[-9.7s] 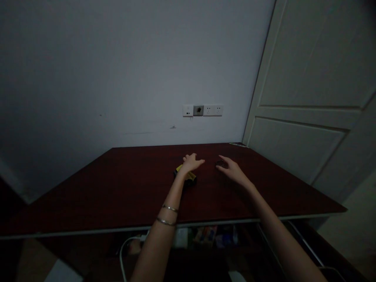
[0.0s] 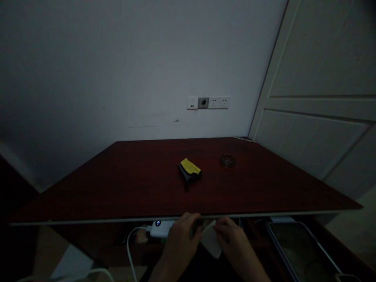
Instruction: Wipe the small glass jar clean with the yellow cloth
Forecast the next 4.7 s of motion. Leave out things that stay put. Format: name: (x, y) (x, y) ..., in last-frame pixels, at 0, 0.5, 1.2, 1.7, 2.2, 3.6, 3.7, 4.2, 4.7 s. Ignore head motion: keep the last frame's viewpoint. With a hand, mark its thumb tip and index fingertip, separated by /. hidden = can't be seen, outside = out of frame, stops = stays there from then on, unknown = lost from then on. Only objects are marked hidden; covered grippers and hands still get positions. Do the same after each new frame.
small round glass jar: (227, 161) (227, 161) (228, 160) (229, 160) (221, 153) (149, 163) stops
white tissue: (210, 239) (213, 228) stops
left hand: (199, 227)/(204, 216) (216, 172)/(212, 158) (226, 166)/(216, 156) (228, 167)/(223, 161) (219, 159)/(218, 154) (145, 170)/(148, 164) stops
right hand: (218, 230)/(210, 232) (234, 203)/(232, 196) (232, 166)/(237, 154) (229, 167)/(230, 156) (221, 160)/(223, 150) (148, 171)/(154, 160) stops

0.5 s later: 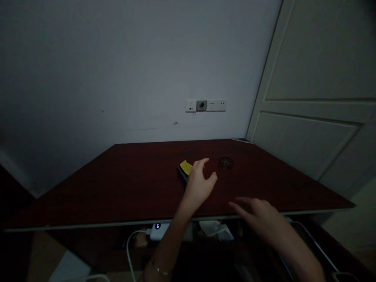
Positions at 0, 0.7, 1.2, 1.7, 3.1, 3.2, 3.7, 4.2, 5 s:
small round glass jar: (226, 163) (226, 161) (227, 161) (219, 155) (148, 165) stops
left hand: (214, 173)/(211, 160) (224, 168)/(215, 157) (227, 168)/(221, 162) (218, 161)/(216, 156) (145, 173)/(147, 166) (145, 173)/(147, 166) (146, 174)/(148, 168) (145, 175)/(148, 168) (189, 167)/(185, 167)
right hand: (233, 204)/(231, 198) (230, 168)/(235, 155) (227, 169)/(228, 158) (220, 162)/(221, 152) (148, 173)/(153, 162) (148, 174)/(154, 163) (148, 175)/(154, 164) (148, 176)/(154, 165) (197, 170)/(196, 169)

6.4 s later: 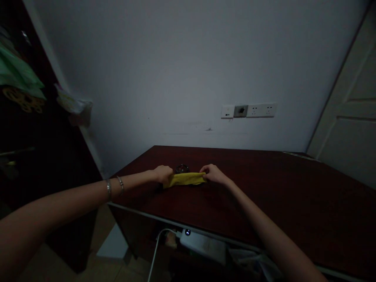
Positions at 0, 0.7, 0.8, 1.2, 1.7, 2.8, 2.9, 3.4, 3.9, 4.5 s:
small round glass jar: (182, 168) (182, 168) (182, 168) (182, 166) (184, 166) (228, 172) (228, 172) (227, 172) (227, 175) (227, 175)
yellow and grey cloth: (186, 179) (184, 173) (184, 173) (183, 173) (184, 173) (225, 180) (225, 180) (225, 180) (222, 180) (241, 160)
left hand: (166, 181)/(169, 180) (171, 170)/(174, 168) (172, 169)/(175, 165) (174, 161)/(177, 166) (178, 159)/(182, 164) (218, 162)/(222, 168) (218, 162)/(222, 168) (216, 163)/(219, 168) (204, 158)/(208, 158) (239, 154)/(237, 152)
right hand: (205, 177)/(200, 175) (196, 167)/(194, 165) (195, 167)/(193, 164) (191, 161)/(189, 162) (192, 161)/(189, 162) (235, 165)/(229, 166) (235, 165)/(229, 166) (236, 165)/(230, 165) (230, 179)/(228, 177) (244, 151)/(244, 152)

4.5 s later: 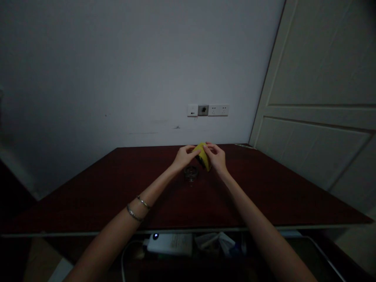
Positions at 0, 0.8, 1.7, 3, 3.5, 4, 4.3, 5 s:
small round glass jar: (190, 173) (190, 173) (190, 166) (187, 165) (189, 167) (187, 163) (186, 164) (182, 170)
yellow and grey cloth: (203, 156) (211, 161) (200, 152) (190, 166) (193, 167) (206, 155) (202, 164) (185, 164)
left hand: (200, 151)/(199, 149) (191, 172)/(186, 160) (196, 174)/(189, 163) (193, 173)/(189, 158) (196, 174)/(190, 159) (194, 169)/(184, 158) (190, 163)/(186, 160) (179, 157)/(189, 163)
right hand: (204, 147)/(204, 148) (210, 158)/(210, 156) (205, 159)/(200, 150) (196, 171)/(192, 169) (195, 166)/(191, 168) (207, 155)/(204, 154) (204, 166)/(201, 162) (194, 171)/(185, 171)

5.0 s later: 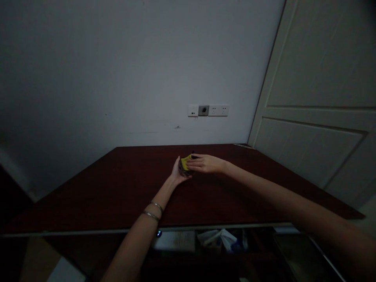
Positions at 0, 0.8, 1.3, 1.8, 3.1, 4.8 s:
small round glass jar: (184, 168) (183, 166) (184, 167) (184, 167) (190, 174) (182, 163)
right hand: (196, 170)/(187, 170) (191, 171)/(184, 168) (187, 165)/(187, 167) (199, 162)/(195, 160) (199, 174)/(190, 178) unknown

